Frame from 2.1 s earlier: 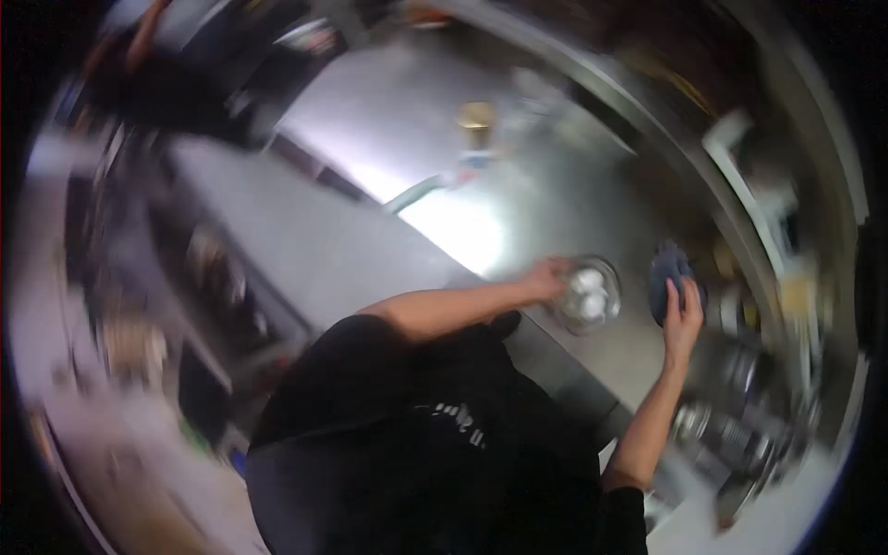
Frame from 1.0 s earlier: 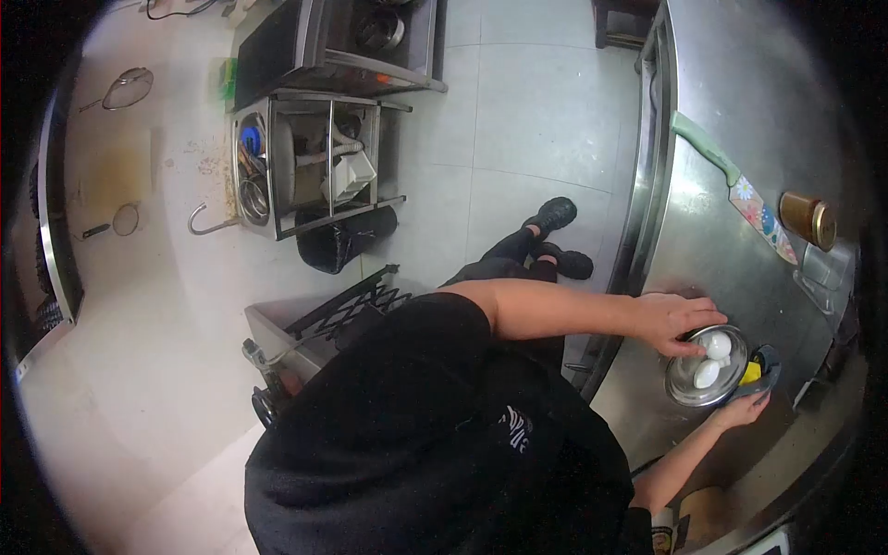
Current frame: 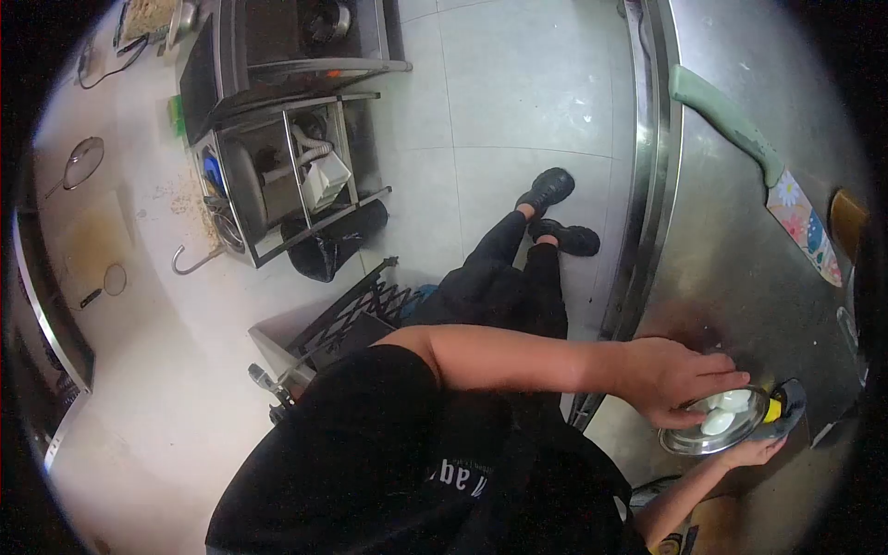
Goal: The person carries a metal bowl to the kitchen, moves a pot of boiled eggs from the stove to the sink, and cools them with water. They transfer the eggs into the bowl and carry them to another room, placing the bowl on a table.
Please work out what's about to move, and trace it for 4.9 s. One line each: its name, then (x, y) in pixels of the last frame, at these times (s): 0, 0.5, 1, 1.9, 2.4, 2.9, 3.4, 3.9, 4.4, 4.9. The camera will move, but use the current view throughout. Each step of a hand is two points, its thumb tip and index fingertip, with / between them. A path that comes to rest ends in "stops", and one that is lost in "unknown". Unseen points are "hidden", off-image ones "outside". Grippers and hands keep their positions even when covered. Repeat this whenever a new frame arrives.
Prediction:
yellow and gray pot holder: (781, 408) (782, 403) (783, 403) (782, 406) (780, 405) (783, 400) (723, 434) (739, 416) (749, 411) (718, 439)
left hand: (693, 418)/(742, 373) (686, 429)/(738, 385) (686, 427)/(733, 385) (693, 420)/(738, 382) (692, 420)/(737, 383) (688, 440)/(733, 393) (520, 479)/(512, 440) outside outside (167, 537)/(167, 530)
right hand: (780, 434)/(786, 428) (782, 430)/(787, 425) (783, 430)/(787, 422) (780, 435)/(786, 430) (781, 432)/(786, 424) (787, 417)/(791, 411) (744, 439)/(749, 434) (758, 423)/(763, 417) (758, 425)/(761, 419) (749, 454)/(757, 444)

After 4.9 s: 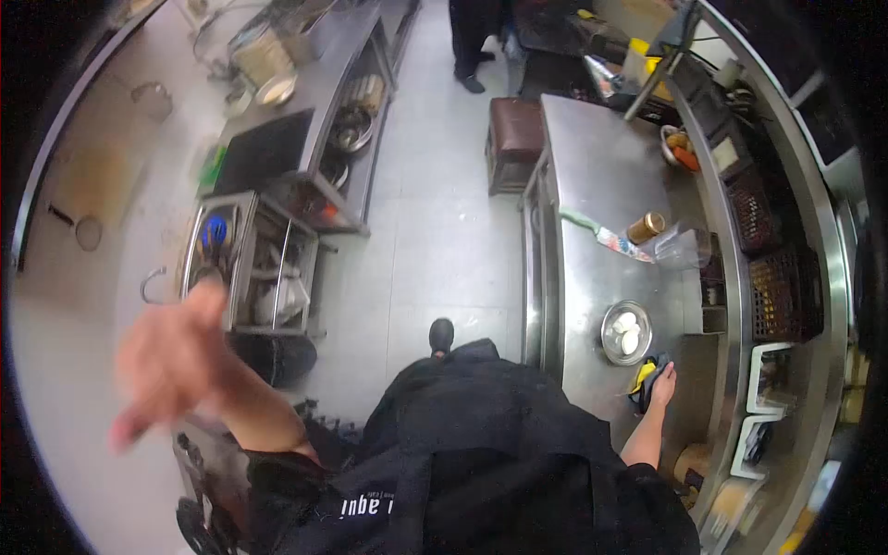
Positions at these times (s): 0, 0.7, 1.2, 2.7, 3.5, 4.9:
yellow and gray pot holder: (645, 380) (652, 382) (637, 379) (637, 390) (609, 404) (585, 403)
left hand: (127, 429)/(163, 399) (302, 292)/(318, 303) (313, 286)/(326, 303) (393, 279)/(377, 281) (382, 285)/(372, 285) (348, 157)/(391, 156)
right hand: (667, 361)/(672, 368) (669, 380)/(673, 369) (659, 364)/(661, 367) (670, 375)/(659, 378) (631, 374)/(622, 380) (615, 381)/(602, 384)

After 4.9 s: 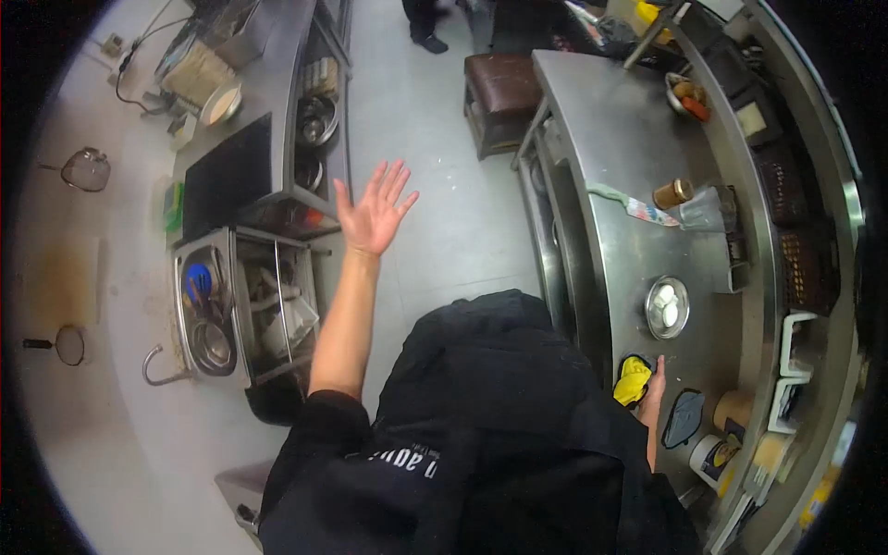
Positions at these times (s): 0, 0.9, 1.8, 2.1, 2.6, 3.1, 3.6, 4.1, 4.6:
yellow and gray pot holder: (633, 380) (630, 364) (630, 373) (628, 374) (634, 361) (569, 312) (350, 326) (397, 325) (393, 316)
left hand: (338, 183)/(392, 167) (304, 229)/(319, 227) (227, 362)/(331, 340) (319, 227)/(387, 164) (286, 261)/(322, 220) (400, 269)/(383, 259) (341, 318)/(334, 321) (392, 330)/(393, 338) (386, 327)/(389, 335)
right hand: (660, 356)/(646, 358) (657, 339)/(641, 347) (658, 343)/(645, 355) (658, 348)/(646, 355) (654, 346)/(640, 351) (555, 274)/(559, 280) (341, 263)/(347, 260) (294, 229)/(295, 227) (286, 226)/(287, 222)

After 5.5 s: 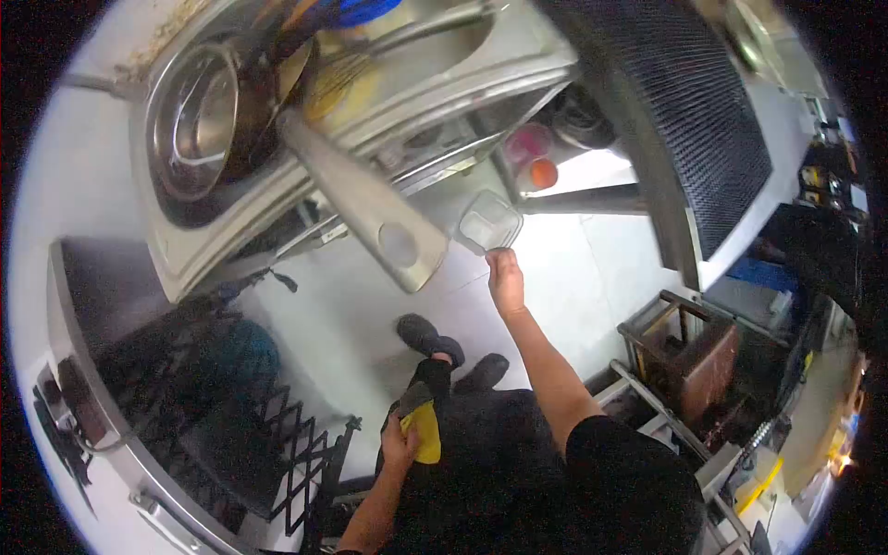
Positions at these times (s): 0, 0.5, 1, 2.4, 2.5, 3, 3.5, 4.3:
yellow and gray pot holder: (420, 423) (394, 422) (431, 442) outside outside outside outside outside
small clear plastic container: (490, 223) (452, 233) (450, 223) stops
left hand: (413, 423)/(401, 409) (383, 423)/(371, 412) (425, 437)/(411, 425) outside outside/(528, 552) (466, 549)/(470, 529) (329, 524)/(323, 506) (370, 553)/(367, 536)
right hand: (492, 258)/(494, 257) (449, 258)/(448, 247) (480, 360)/(476, 348) outside outside outside outside outside

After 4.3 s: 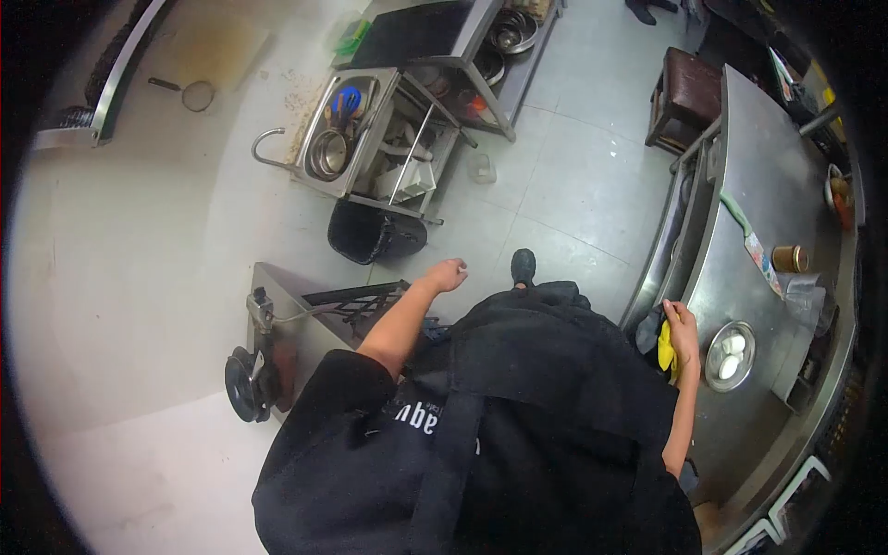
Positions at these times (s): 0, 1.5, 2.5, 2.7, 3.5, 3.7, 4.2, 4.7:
yellow and gray pot holder: (659, 341) (651, 343) (649, 342) (652, 355) (658, 370) stops
left hand: (465, 276)/(462, 267) (457, 281)/(456, 274) (454, 284)/(453, 280) (460, 279)/(460, 276) (478, 268)/(476, 263) (492, 266)/(490, 261) (495, 261)/(494, 256) (484, 265)/(481, 260)
right hand: (666, 304)/(665, 309) (660, 309)/(659, 312) (655, 313)/(659, 301) (660, 319)/(662, 310) (677, 337)/(670, 344) (679, 337)/(672, 344) (682, 335)/(677, 338) (681, 331)/(675, 334)

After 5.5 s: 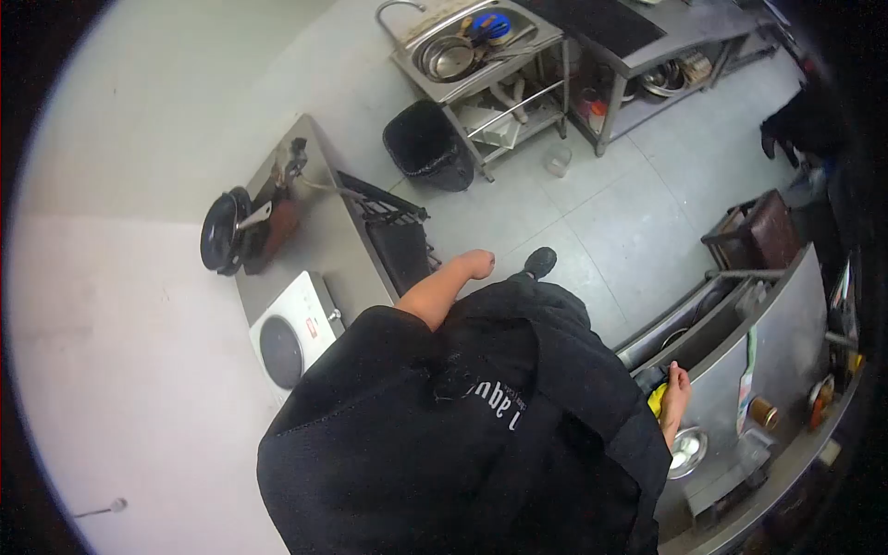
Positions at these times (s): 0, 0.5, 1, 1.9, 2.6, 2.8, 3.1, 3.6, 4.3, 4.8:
yellow and gray pot holder: (655, 394) (638, 332) (486, 154) (486, 125) (528, 118) (538, 146) (495, 208) (551, 270) (642, 395) (624, 451)
black trash bin: (427, 144) (427, 144) (423, 140) (443, 185) (426, 159) (426, 159) (426, 159) (426, 159) hidden hidden
left hand: (493, 267)/(492, 264) (462, 241)/(459, 247) (424, 170)/(424, 176) (455, 221)/(446, 222) (535, 118)/(542, 117) (545, 137)/(534, 131) (508, 203)/(497, 186) (466, 218)/(467, 202) (644, 383)/(658, 380) (666, 375)/(664, 370)
right hand: (675, 364)/(667, 373) (639, 300)/(638, 311) (479, 140)/(487, 147) (472, 123)/(485, 130) (540, 80)/(545, 91) (679, 73)/(661, 103) unknown

